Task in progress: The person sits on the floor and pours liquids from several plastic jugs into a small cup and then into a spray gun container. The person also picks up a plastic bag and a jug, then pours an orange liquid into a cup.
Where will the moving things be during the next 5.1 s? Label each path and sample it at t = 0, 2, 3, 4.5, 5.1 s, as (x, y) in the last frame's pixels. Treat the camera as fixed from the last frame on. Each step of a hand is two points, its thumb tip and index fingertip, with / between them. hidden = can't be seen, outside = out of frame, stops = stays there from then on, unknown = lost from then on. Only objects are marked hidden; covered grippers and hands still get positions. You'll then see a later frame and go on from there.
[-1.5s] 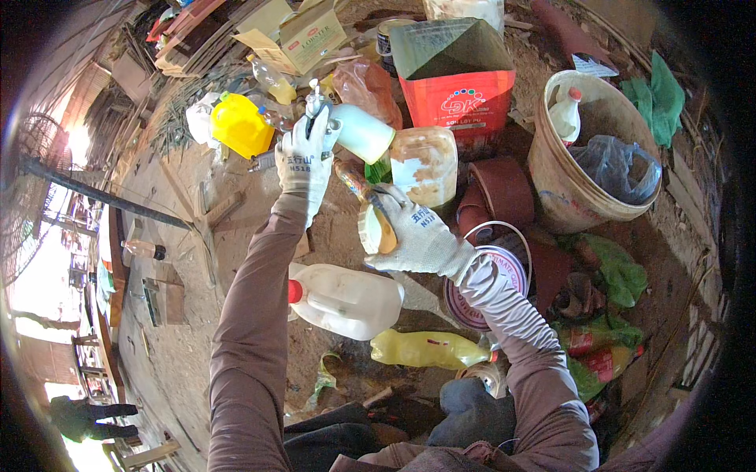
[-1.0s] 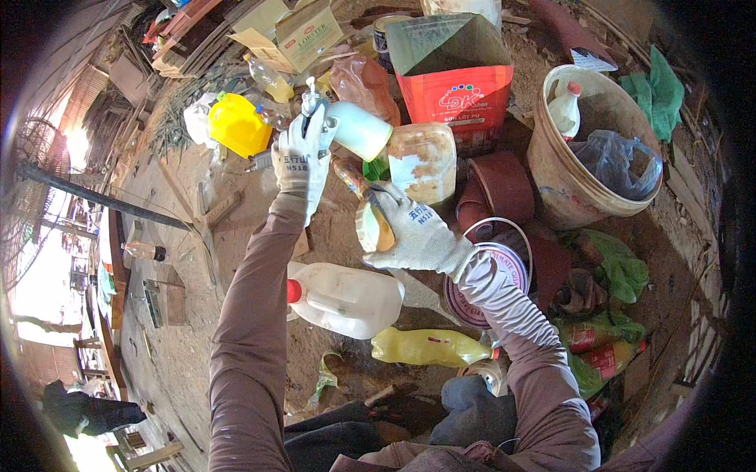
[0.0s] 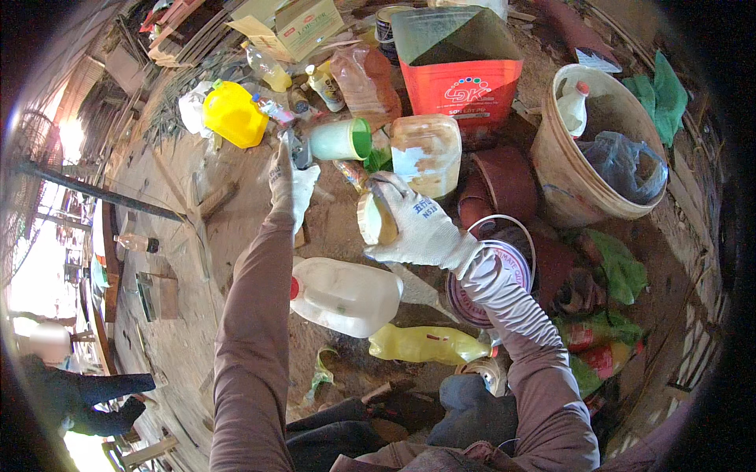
spray gun with pale green cup: (327, 142) (251, 311) (257, 310) (266, 328) (278, 325)
round yellowish cup lid: (374, 219) (350, 364) stops
white plastic jug: (347, 297) (347, 297) (347, 297) (343, 300) (311, 306)
red jug cap: (293, 288) (293, 288) (294, 277) (319, 291) hidden
left hand: (313, 167)/(289, 134) (267, 334)/(254, 325) (270, 339)/(255, 328) (271, 356)/(250, 343) (274, 349)/(255, 331)
right hand: (369, 250)/(376, 181) (332, 246)/(330, 211) (326, 272)/(305, 238) (344, 292)/(332, 261) (282, 308)/(266, 285)

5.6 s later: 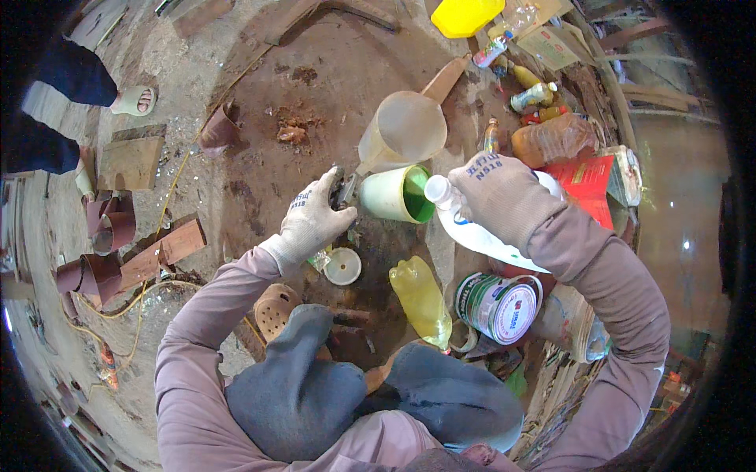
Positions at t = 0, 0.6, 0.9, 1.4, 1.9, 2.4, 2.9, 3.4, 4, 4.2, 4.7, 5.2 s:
spray gun with pale green cup: (379, 195) (379, 200) (379, 202) (380, 207) (378, 206) (371, 210) (298, 160) (276, 141) (282, 131) (275, 134) (290, 123) (283, 138)
white plastic jug: (490, 232) (541, 204) (543, 205) (546, 208) (536, 209) (483, 226) stops
red jug cap: hidden hidden hidden hidden hidden hidden (552, 215) (521, 212) stops
left hand: (350, 211)/(332, 169) (349, 214)/(335, 175) (349, 216)/(335, 177) (347, 219)/(338, 183) (345, 219)/(343, 185) (338, 219)/(343, 180) (283, 189)/(281, 157) (262, 172)/(259, 139) (265, 159)/(255, 122) (263, 155)/(250, 122) (270, 152)/(258, 117) (262, 160)/(246, 122)
right hand: (465, 201)/(464, 189) (466, 224)/(464, 213) (466, 226)/(460, 214) (464, 230)/(460, 217) (466, 229)/(462, 218) (508, 227)/(517, 192) (553, 225)/(569, 208) (520, 224)/(521, 196) (520, 220)/(530, 190) (518, 220)/(529, 190) (513, 207)/(529, 193) (518, 203)/(528, 191)

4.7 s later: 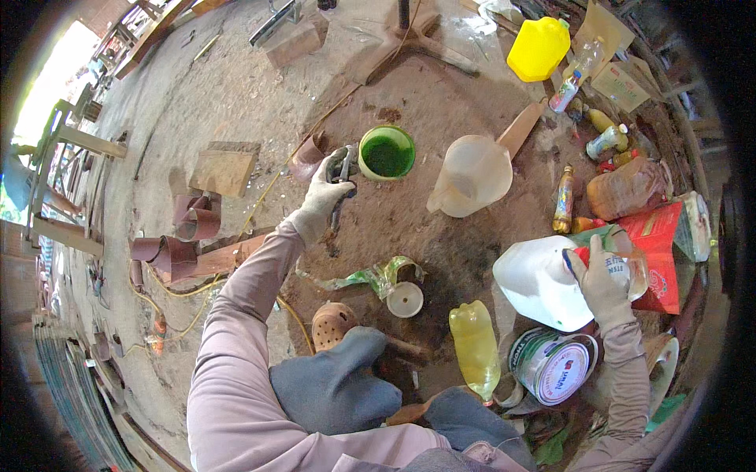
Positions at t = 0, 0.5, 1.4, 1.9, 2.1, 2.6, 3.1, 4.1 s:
spray gun with pale green cup: (372, 159) (365, 172) (374, 167) (376, 165) (376, 166) (347, 152) (497, 77) (613, 194)
left hand: (351, 183)/(343, 150) (343, 189)/(332, 154) (349, 189)/(341, 154) (348, 186)/(339, 150) (350, 187)/(337, 151) (335, 184)/(337, 161) (459, 93)/(464, 66) (596, 189)/(618, 162)
right hand: (573, 258)/(591, 244) (575, 252)/(588, 240) (573, 260)/(588, 241) (561, 264)/(571, 247) (566, 255)/(582, 249) (525, 345)/(556, 311) (489, 368)/(511, 341) (499, 387)/(519, 368)

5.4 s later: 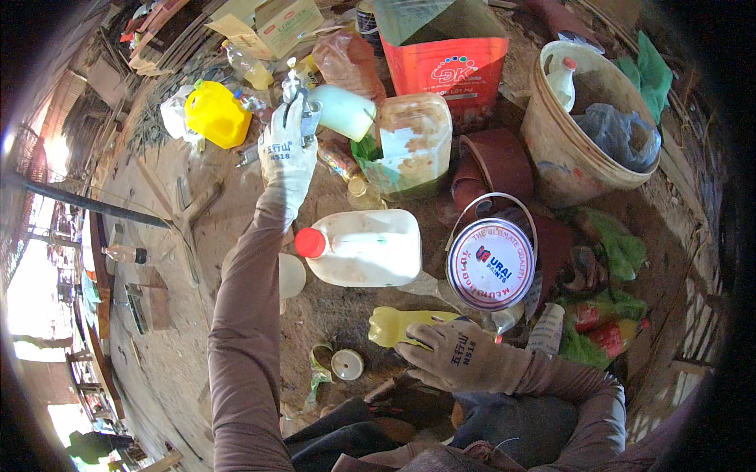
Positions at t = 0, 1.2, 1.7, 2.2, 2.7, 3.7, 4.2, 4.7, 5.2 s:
spray gun with pale green cup: (331, 111) (216, 123) (159, 278) (173, 310) (171, 325) (228, 349) (235, 352) (242, 346) (246, 340)
red jug cap: (310, 243) (310, 243) (310, 243) (310, 243) (310, 243) (310, 243) (317, 238) (339, 224) (336, 230)
left hand: (309, 137)/(296, 99) (219, 152)/(228, 146) (156, 294)/(171, 282) (175, 320)/(186, 321) (173, 336)/(179, 330) (218, 357)/(203, 344) (219, 365)/(204, 353) (231, 360)/(216, 348) (241, 360)/(225, 350)
right hand: (414, 374)/(404, 348) (422, 377)/(412, 353) (412, 384)/(399, 362) (408, 389)/(394, 368) (409, 390)/(394, 371) (367, 271)/(345, 228) (330, 236)/(314, 211) (351, 224)/(340, 181) (351, 227)/(338, 195)

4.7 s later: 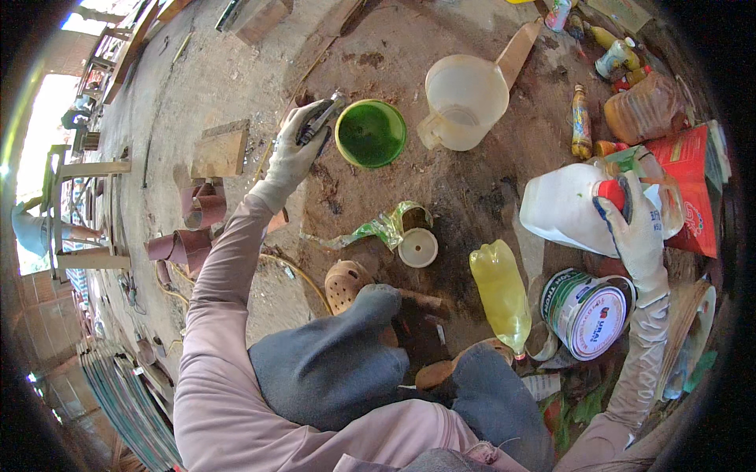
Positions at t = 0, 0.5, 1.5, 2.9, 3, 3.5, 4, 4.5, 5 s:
spray gun with pale green cup: (357, 131) (360, 129) (370, 137) (354, 152) (355, 152) (404, 189) (431, 192) (444, 198) (450, 200)
white plastic jug: (572, 210) (572, 210) (572, 210) (572, 210) (572, 210) (562, 218) (541, 241) (549, 247) (591, 224)
red jug cap: (611, 195) (610, 198) (614, 199) (404, 33) stops
left hand: (326, 131)/(325, 104) (329, 139)/(325, 114) (330, 137)/(323, 112) (330, 164)/(337, 160) (328, 165)/(335, 159) (364, 203)/(360, 166) (394, 210)/(386, 172) (407, 213)/(401, 177) (414, 214)/(410, 178)
right hand: (604, 199)/(625, 170) (604, 202)/(618, 173) (614, 210)/(619, 170) (619, 224)/(629, 181) (623, 229)/(633, 186) (578, 224)/(576, 184) (522, 218)/(520, 200) (523, 220)/(526, 214) (532, 225)/(542, 220)

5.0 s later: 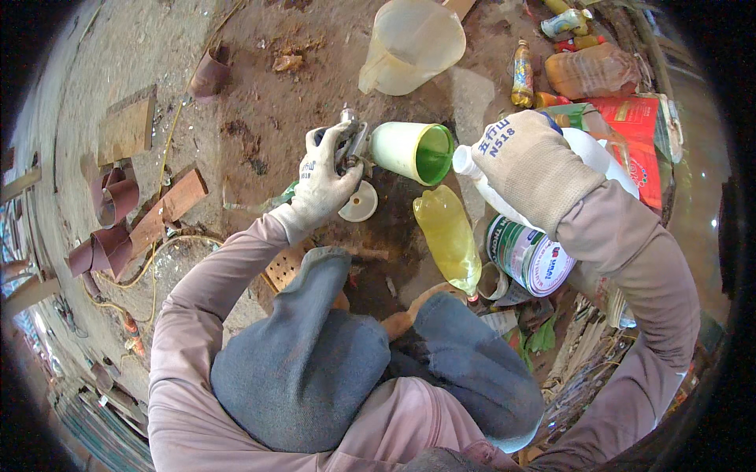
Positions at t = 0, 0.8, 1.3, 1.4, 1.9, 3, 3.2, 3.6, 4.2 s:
spray gun with pale green cup: (395, 147) (405, 151) (402, 154) (398, 160) (264, 104) (291, 117) (303, 126) (319, 137) (316, 118)
round yellowish cup lid: (358, 202) (358, 202) (358, 202) (358, 202) (358, 202) (410, 147) (402, 130) (344, 122) (351, 109)
white plastic jug: (549, 172) (568, 172) (516, 174) (517, 171) (527, 172) stops
left hand: (354, 165)/(348, 125) (367, 166)/(362, 126) (359, 171)/(357, 130) (351, 173)/(351, 132) (244, 141)/(225, 115) (263, 154)/(245, 129) (273, 159)/(257, 131) (286, 167)/(273, 128) (288, 148)/(280, 105)
right hand: (494, 173)/(502, 167) (492, 176)/(500, 172) (530, 180)/(517, 146) (547, 187)/(539, 149) (502, 29)/outside (442, 114)/(384, 129) (433, 105)/(384, 108) (345, 158)/(338, 81) (329, 131)/(345, 65)

